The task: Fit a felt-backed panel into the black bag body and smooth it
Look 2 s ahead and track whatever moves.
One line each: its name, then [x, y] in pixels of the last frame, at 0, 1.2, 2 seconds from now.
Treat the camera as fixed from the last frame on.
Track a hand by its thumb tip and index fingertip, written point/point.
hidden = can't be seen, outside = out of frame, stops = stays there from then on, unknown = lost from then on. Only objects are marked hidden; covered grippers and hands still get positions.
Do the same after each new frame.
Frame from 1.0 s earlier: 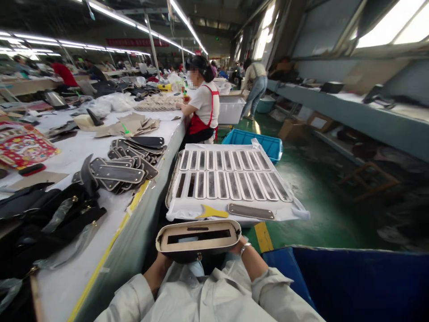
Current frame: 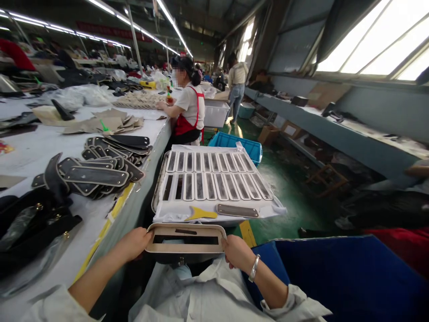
left hand: [153, 236]/[147, 245] [148, 236]/[144, 249] [153, 246]/[142, 255]

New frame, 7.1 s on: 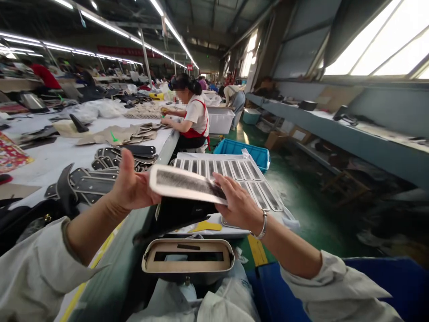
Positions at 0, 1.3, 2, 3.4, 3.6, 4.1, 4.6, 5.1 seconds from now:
black bag body: [188, 262] [190, 262] [196, 261] [196, 267] [191, 267] [189, 267] [189, 273] [183, 270]
white-edged felt-backed panel: [190, 185] [186, 241] [188, 254] [183, 255] [178, 254] [179, 254] [190, 256] [192, 256]
right hand: [218, 200]/[214, 175] [206, 243]/[194, 229] [198, 267]/[185, 243] [207, 270]/[188, 250] [203, 268]/[187, 250] [199, 266]/[189, 250] [201, 266]/[193, 238] [232, 266]/[226, 257]

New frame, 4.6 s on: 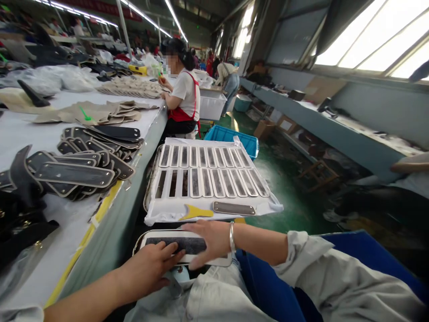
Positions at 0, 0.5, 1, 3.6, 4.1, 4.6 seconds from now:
white-edged felt-backed panel: [184, 246] [186, 245] [185, 244] [183, 243] [175, 244] [174, 244]
left hand: [164, 281]/[185, 252] [170, 282]/[186, 254] [178, 286]/[203, 247] [189, 266]/[194, 257] [185, 264]/[187, 258] [181, 264]/[186, 263]
right hand: [196, 256]/[186, 227] [226, 252]/[220, 243] [229, 234]/[224, 239] unknown

